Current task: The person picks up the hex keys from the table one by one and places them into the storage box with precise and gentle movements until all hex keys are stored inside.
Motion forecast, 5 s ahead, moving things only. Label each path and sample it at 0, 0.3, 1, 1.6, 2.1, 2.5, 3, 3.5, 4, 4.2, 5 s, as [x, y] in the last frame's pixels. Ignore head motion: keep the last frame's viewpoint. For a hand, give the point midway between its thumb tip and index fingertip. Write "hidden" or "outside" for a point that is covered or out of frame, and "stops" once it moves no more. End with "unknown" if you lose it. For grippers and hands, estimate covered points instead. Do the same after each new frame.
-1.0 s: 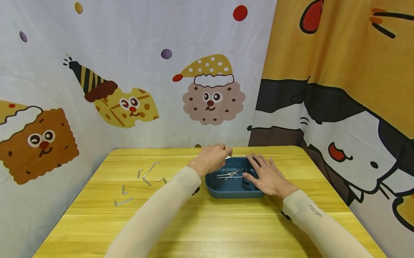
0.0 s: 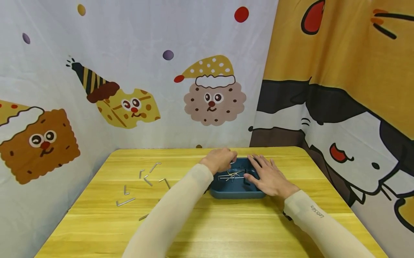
left hand: [234, 166] [234, 168] [236, 168] [222, 167] [196, 166] [175, 165] [162, 167] stops

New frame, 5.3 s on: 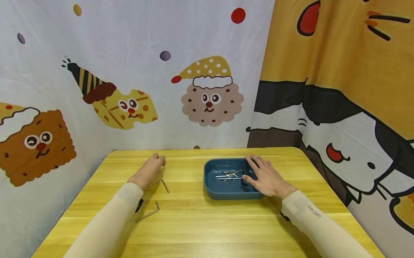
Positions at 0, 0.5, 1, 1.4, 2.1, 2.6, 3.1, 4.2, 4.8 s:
silver hex key: hidden hidden hidden hidden hidden [221, 160] [224, 161] [230, 177] [229, 182]
left hand: [163, 168] [168, 168] [182, 168] [193, 166] [208, 165] [222, 164] [228, 163] [238, 173] [237, 171]

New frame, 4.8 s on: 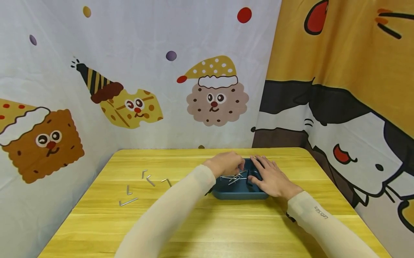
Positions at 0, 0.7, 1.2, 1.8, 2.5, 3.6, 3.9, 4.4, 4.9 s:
silver hex key: [150, 181] [150, 181] [150, 181] hidden hidden [154, 178] [155, 177] [159, 173] [174, 169]
left hand: [242, 171] [220, 174] [194, 177] [160, 173] [151, 178] [152, 179] [153, 179] [157, 176] [173, 172]

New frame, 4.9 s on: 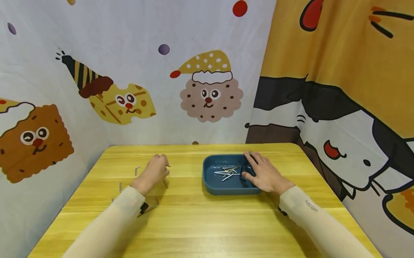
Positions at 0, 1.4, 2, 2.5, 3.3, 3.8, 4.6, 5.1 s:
silver hex key: [168, 166] [211, 161] [219, 160] [225, 162] hidden hidden hidden hidden
left hand: [167, 169] [211, 162] [221, 162] [227, 165] [237, 168] [237, 167] [217, 171] [200, 180]

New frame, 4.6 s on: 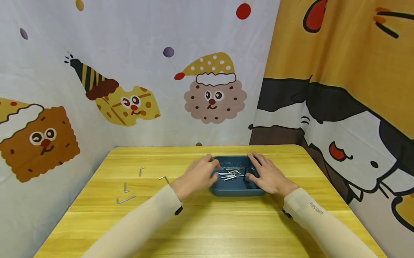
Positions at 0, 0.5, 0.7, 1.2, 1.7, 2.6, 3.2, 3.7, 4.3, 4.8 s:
long silver hex key: [151, 207] [151, 207] [151, 207] [151, 207] [151, 207] [165, 196] hidden hidden hidden hidden
left hand: [220, 173] [203, 181] [196, 185] [177, 198] [164, 204] [167, 199] [166, 197] [170, 195] [179, 188] [195, 180]

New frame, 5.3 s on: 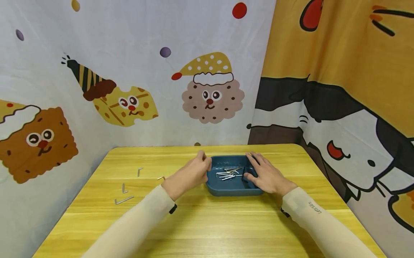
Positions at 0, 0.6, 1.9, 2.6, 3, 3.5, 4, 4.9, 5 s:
left hand: [208, 173] [219, 170] [241, 168] [243, 171] [243, 168] [228, 170] [218, 168] [180, 178] [176, 181]

